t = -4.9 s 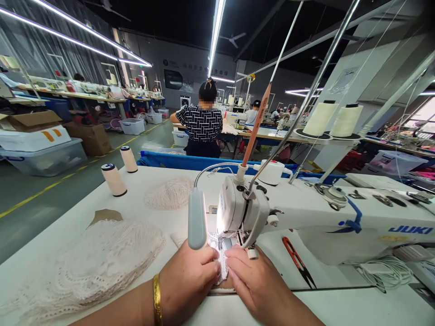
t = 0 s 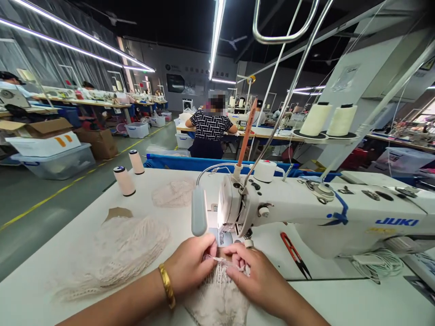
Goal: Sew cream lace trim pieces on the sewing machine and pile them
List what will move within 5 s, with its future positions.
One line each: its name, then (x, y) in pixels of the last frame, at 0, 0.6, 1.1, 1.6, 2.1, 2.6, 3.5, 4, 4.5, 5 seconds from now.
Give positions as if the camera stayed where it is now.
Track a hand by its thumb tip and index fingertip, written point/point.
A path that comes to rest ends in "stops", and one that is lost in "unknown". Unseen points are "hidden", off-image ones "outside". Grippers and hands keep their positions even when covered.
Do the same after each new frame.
cream lace trim piece: (219, 292) (225, 290) (223, 289) (222, 293) (226, 286) (226, 281) (226, 280) (227, 275) (222, 251) (220, 248)
left hand: (211, 260)/(209, 259) (225, 259)/(219, 266) (228, 259)/(221, 262) unknown
right hand: (229, 268)/(221, 260) (230, 258)/(229, 264) (233, 257)/(229, 266) (233, 259)/(231, 267) (229, 249)/(228, 253) (235, 250)/(226, 258) (236, 249)/(222, 246) (232, 261)/(225, 251) (234, 250)/(229, 255) (233, 245)/(231, 257)

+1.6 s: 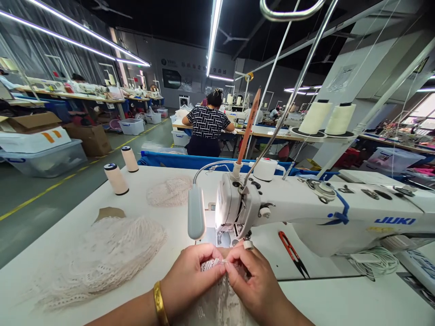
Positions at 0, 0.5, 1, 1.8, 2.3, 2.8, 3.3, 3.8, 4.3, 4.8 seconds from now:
cream lace trim piece: (220, 297) (224, 289) (223, 284) (223, 283) (225, 278) (220, 253) (218, 250) (221, 252) (220, 251) (224, 248)
right hand: (231, 261)/(229, 270) (227, 250)/(226, 255) (232, 252)/(224, 259) (234, 250)/(219, 247) (230, 263)/(223, 252) (233, 252)/(227, 258) (231, 247)/(229, 259) (230, 257)/(230, 269) (228, 271)/(234, 284) (225, 266)/(224, 258)

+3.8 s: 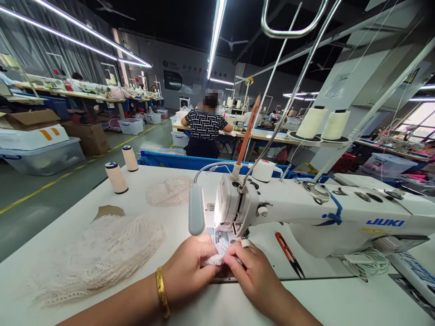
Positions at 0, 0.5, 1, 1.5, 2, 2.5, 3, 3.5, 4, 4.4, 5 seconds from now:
cream lace trim piece: (219, 251) (218, 250) (222, 248) (218, 244) (218, 244) (217, 241) (217, 238) (217, 238) (212, 272) (221, 275) (222, 271)
left hand: (217, 263)/(209, 276) (219, 266)/(217, 283) (214, 252)/(218, 261) (216, 257)/(215, 271) (210, 260)/(218, 272) (212, 257)/(217, 264) (212, 246)/(215, 254) (211, 244)/(214, 244) (205, 250)/(205, 260) (212, 266)/(213, 270) (213, 264)/(214, 267)
right hand: (228, 256)/(228, 268) (225, 270)/(232, 283) (222, 265)/(222, 257) (231, 262)/(220, 269) (234, 268)/(218, 268) (236, 263)/(220, 260) (236, 256)/(220, 251) (235, 251)/(217, 239) (235, 262)/(223, 268) (237, 261)/(221, 257) (237, 259)/(222, 255)

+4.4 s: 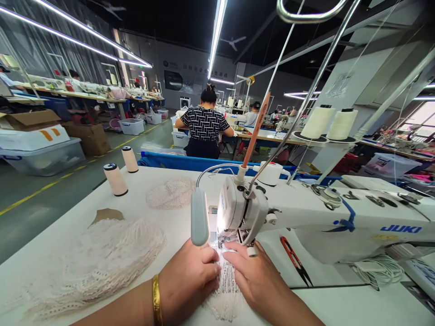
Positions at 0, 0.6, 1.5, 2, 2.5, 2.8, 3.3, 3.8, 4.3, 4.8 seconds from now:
cream lace trim piece: (225, 283) (226, 278) (225, 261) (222, 250) (218, 240) (219, 242) (199, 265) (192, 301) (206, 294) (211, 289)
left hand: (216, 273)/(217, 278) (216, 271)/(217, 274) (215, 263)/(216, 274) (212, 269)/(217, 280) (215, 250)/(218, 259) (212, 250)/(216, 246) (202, 240)/(203, 250) (199, 265)/(199, 263) (215, 266)/(211, 268) (221, 265)/(224, 266)
right hand: (241, 268)/(224, 264) (242, 265)/(225, 261) (242, 268)/(223, 266) (238, 273)/(222, 275) (242, 264)/(222, 253) (242, 258)/(221, 245) (221, 277)/(204, 265) (223, 282)/(216, 293) (225, 265)/(224, 266) (229, 263)/(225, 270)

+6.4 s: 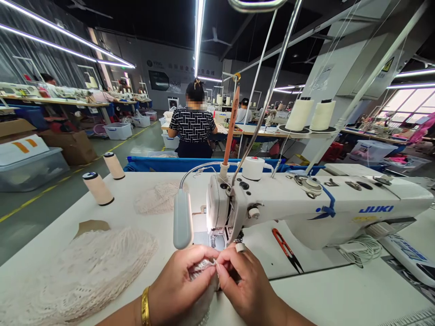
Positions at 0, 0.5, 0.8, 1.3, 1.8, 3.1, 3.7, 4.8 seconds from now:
cream lace trim piece: (205, 293) (206, 296) (207, 293) (209, 286) (207, 281) (210, 253) (206, 252) (210, 257)
left hand: (214, 264)/(221, 267) (208, 258)/(201, 268) (205, 253)/(207, 260) (209, 260)/(217, 265) (207, 255)/(214, 262) (200, 268)/(206, 276) (206, 251)/(207, 259) (214, 269)/(216, 279)
right hand: (224, 263)/(219, 271) (220, 257)/(222, 269) (222, 253)/(221, 261) (226, 260)/(215, 265) (227, 257)/(214, 257) (222, 255)/(220, 269) (220, 249)/(215, 257) (227, 262)/(219, 270)

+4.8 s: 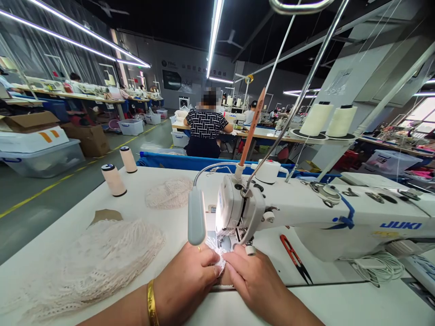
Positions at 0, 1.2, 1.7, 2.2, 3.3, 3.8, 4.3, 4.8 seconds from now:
cream lace trim piece: (216, 255) (217, 255) (216, 256) (217, 255) (216, 254) (216, 252) (215, 249) (214, 239)
left hand: (220, 267)/(222, 278) (214, 264)/(220, 274) (214, 267)/(222, 276) (212, 264)/(221, 272) (215, 262)/(220, 270) (211, 265)/(216, 275) (211, 265)/(220, 272) (216, 253)/(221, 259)
right hand: (233, 263)/(225, 270) (234, 259)/(223, 261) (234, 262)/(222, 264) (235, 260)/(223, 261) (235, 261)/(220, 258) (236, 264)/(222, 267) (236, 264)/(221, 263) (233, 255)/(220, 249)

